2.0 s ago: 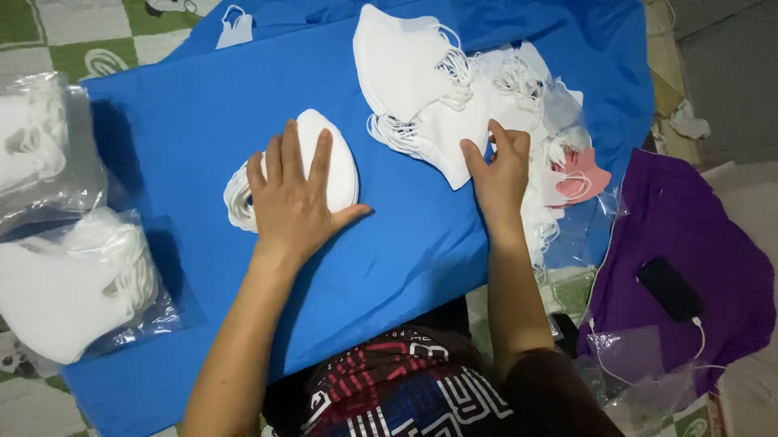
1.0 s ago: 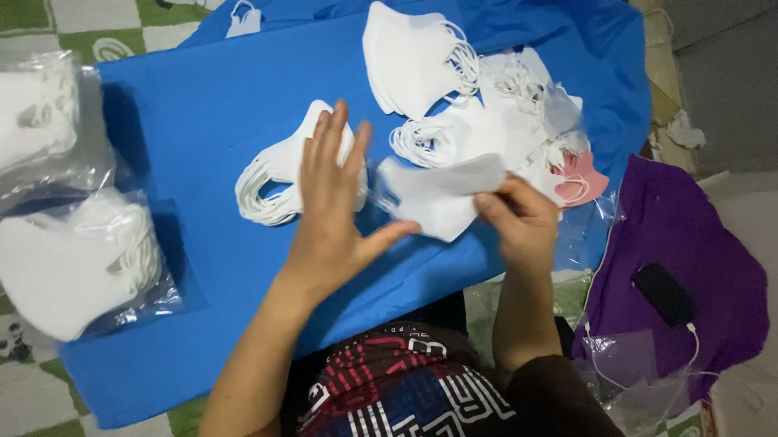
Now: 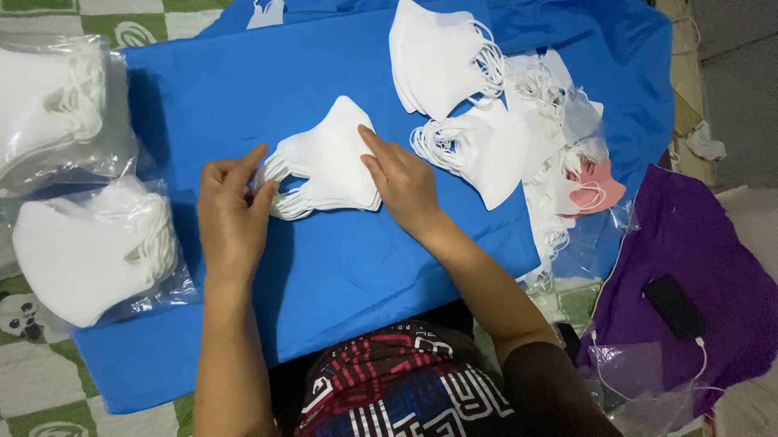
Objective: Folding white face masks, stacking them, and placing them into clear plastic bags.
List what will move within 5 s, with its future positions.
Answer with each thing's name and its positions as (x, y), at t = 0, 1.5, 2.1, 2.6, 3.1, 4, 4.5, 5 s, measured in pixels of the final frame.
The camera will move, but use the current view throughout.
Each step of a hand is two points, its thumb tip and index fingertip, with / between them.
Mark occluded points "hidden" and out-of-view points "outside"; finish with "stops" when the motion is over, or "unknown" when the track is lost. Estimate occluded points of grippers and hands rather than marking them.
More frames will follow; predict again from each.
stack of white face masks: (326, 164) (343, 164) (353, 199) (353, 221) (354, 216) (356, 223) (353, 220) (357, 232)
left hand: (271, 186)/(263, 153) (352, 165)/(305, 132) (369, 224)/(345, 166) (358, 221)/(350, 175) (376, 218)/(354, 180) (362, 212)/(357, 201) (379, 223)/(358, 197) (367, 225)/(360, 211)
right hand: (366, 155)/(362, 124) (362, 189)/(390, 134) (372, 223)/(410, 161) (358, 257)/(405, 172) (364, 266)/(402, 181) (378, 261)/(424, 173) (379, 260)/(411, 181) (389, 239)/(376, 193)

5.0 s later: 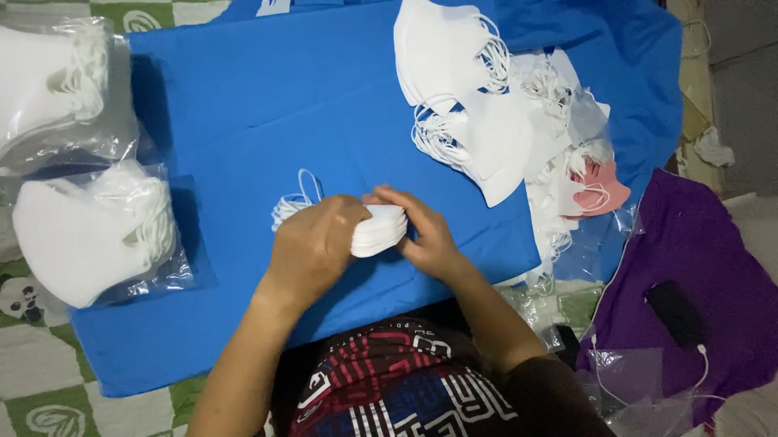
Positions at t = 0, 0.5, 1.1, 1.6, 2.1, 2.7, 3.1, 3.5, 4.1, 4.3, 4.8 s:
stack of white face masks: (359, 226) (353, 222) (350, 231) (356, 226) (353, 247) (357, 269) (340, 225) (337, 222) (344, 231) (343, 258) (347, 231)
left hand: (369, 218)/(363, 204) (340, 214)/(344, 208) (319, 254)/(309, 227) (308, 257)/(321, 209) (291, 222)/(290, 238) (363, 294)/(357, 260) (349, 219)/(341, 208) (354, 226)/(336, 205) (359, 240)/(330, 213) (351, 255)/(319, 217) (320, 236)/(306, 213)
right hand: (391, 234)/(379, 188) (387, 230)/(384, 182) (387, 234)/(382, 205) (402, 229)/(398, 204) (387, 250)/(383, 254) (392, 292)/(377, 303) (363, 277)/(387, 188) (350, 268)/(374, 195) (368, 240)/(369, 191) (377, 235)/(381, 185) (382, 217)/(391, 179)

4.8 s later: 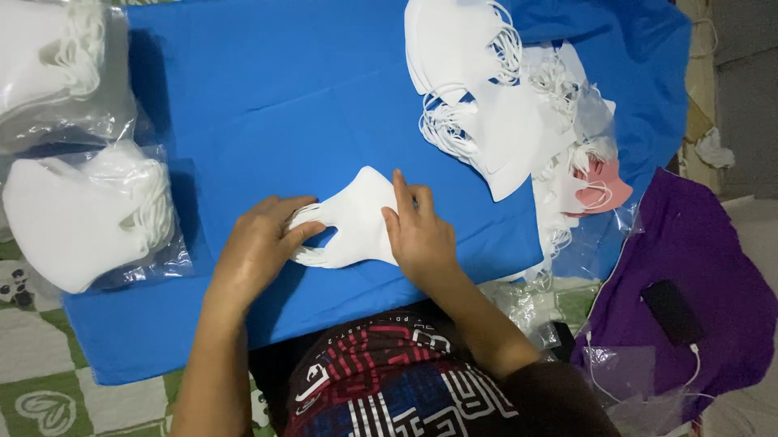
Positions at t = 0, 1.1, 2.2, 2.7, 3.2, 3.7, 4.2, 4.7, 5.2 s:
clear plastic bag: (586, 240) (600, 255) (448, 150) (328, 85) (293, 76) stops
thin white face mask with ear loop: hidden (568, 272) (498, 181) stops
left hand: (325, 228)/(311, 204) (291, 231)/(262, 185) (386, 151)/(389, 146) (270, 98)/(272, 90) (268, 113)/(213, 69) (271, 137)/(278, 133) (280, 152)/(285, 149) (274, 140)/(277, 135) (244, 154)/(268, 151)
right hand: (387, 210)/(398, 172) (629, 279)/(619, 279) (453, 231)/(540, 157) (482, 210)/(479, 196) (493, 198)/(532, 160) (461, 172)/(467, 145) (361, 136)/(361, 137) (360, 135)/(369, 132) (367, 134)/(344, 137)

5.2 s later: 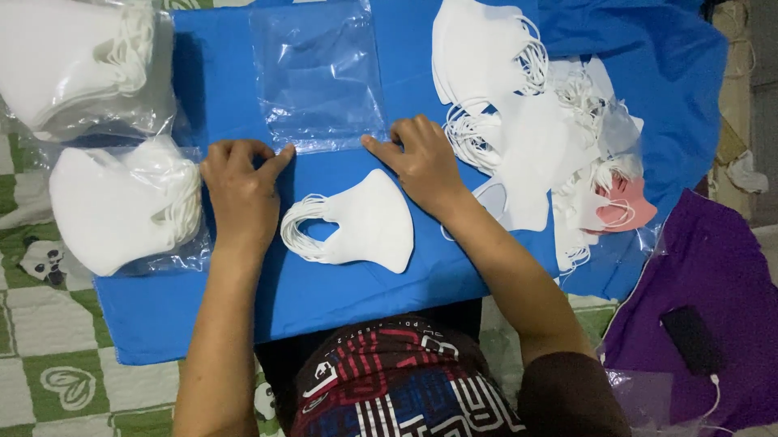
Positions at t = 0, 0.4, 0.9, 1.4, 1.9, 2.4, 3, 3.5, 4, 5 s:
stack of white face masks: (360, 225) (360, 225) (362, 224) (365, 223) (363, 233) (356, 236) (345, 201) (346, 193) (353, 182) (356, 166)
clear plastic bag: (319, 78) (314, 86) (321, 91) (321, 91) (321, 91) (319, 89) (319, 95) (321, 93) (323, 101) (332, 82)
left hand: (268, 153)/(291, 151) (278, 180)/(305, 162) (363, 212)/(347, 180) (369, 211)/(358, 188) (364, 234)/(356, 201) (317, 156)/(327, 126) (320, 143)/(323, 132) (329, 159)/(338, 153) (332, 160)/(341, 155) (300, 164)/(300, 131)
right hand: (389, 139)/(365, 141) (389, 136)/(360, 141) (389, 216)/(403, 182) (387, 215)/(399, 182) (387, 229)/(393, 205) (388, 222)/(385, 201) (360, 181)/(365, 162) (363, 172)/(367, 155) (361, 229)/(375, 150) (367, 197)/(353, 157)

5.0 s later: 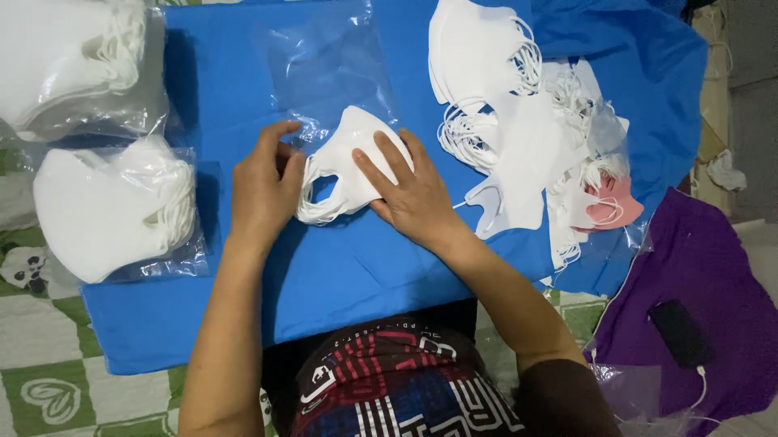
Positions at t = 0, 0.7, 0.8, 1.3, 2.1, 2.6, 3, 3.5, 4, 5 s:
stack of white face masks: (353, 164) (353, 154) (354, 154) (356, 141) (353, 116) (349, 113) (347, 111) (347, 111) (345, 110) (354, 118)
clear plastic bag: (328, 79) (332, 75) (333, 74) (335, 70) (321, 71) (318, 68) (315, 65) (315, 67) (314, 62) (328, 69)
left hand: (296, 161)/(296, 128) (294, 158)/(311, 131) (292, 156)/(311, 128) (294, 152)/(311, 126) (295, 158)/(328, 139) (288, 156)/(324, 161) (298, 149)/(315, 137) (338, 164)/(348, 117) (310, 142)/(316, 128) (317, 142)/(310, 137)
right hand: (365, 195)/(350, 154) (353, 189)/(329, 150) (348, 192)/(327, 149) (336, 176)/(326, 135) (335, 147)/(341, 107) (334, 146)/(317, 101) (335, 142)/(330, 103) (342, 140)/(345, 104) (331, 141)/(334, 84) (372, 182)/(388, 99)

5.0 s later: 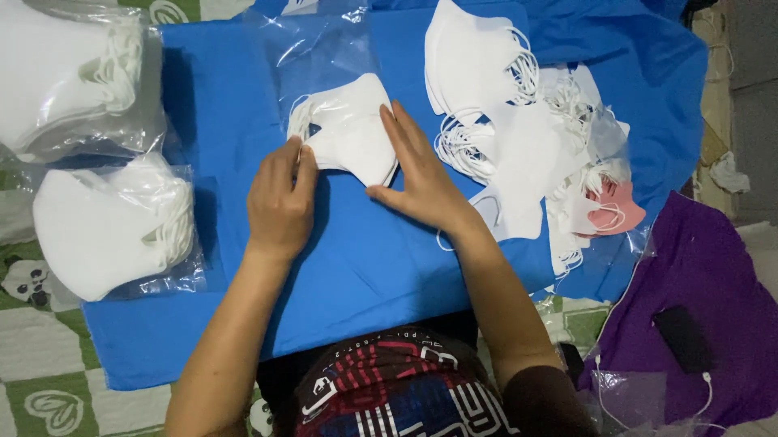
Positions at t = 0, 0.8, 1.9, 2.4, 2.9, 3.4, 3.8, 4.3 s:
stack of white face masks: (348, 127) (343, 102) (346, 94) (347, 93) (369, 103) (352, 119) (348, 139) (348, 136)
clear plastic bag: (322, 79) (326, 74) (331, 73) (325, 78) (362, 95) (347, 124) (346, 145) (344, 146)
left hand: (311, 152)/(304, 148) (307, 127)/(301, 128) (316, 122)/(312, 126) (338, 126)/(306, 131) (326, 107)/(329, 117) (308, 161)/(313, 150) (302, 187)/(301, 167) (324, 189)/(307, 179)
right hand: (368, 190)/(381, 109) (370, 161)/(383, 112) (376, 151)/(378, 115) (353, 166)/(337, 143) (353, 185)/(345, 166) (356, 216)/(339, 194) (369, 216)/(362, 191) (368, 186)/(360, 162)

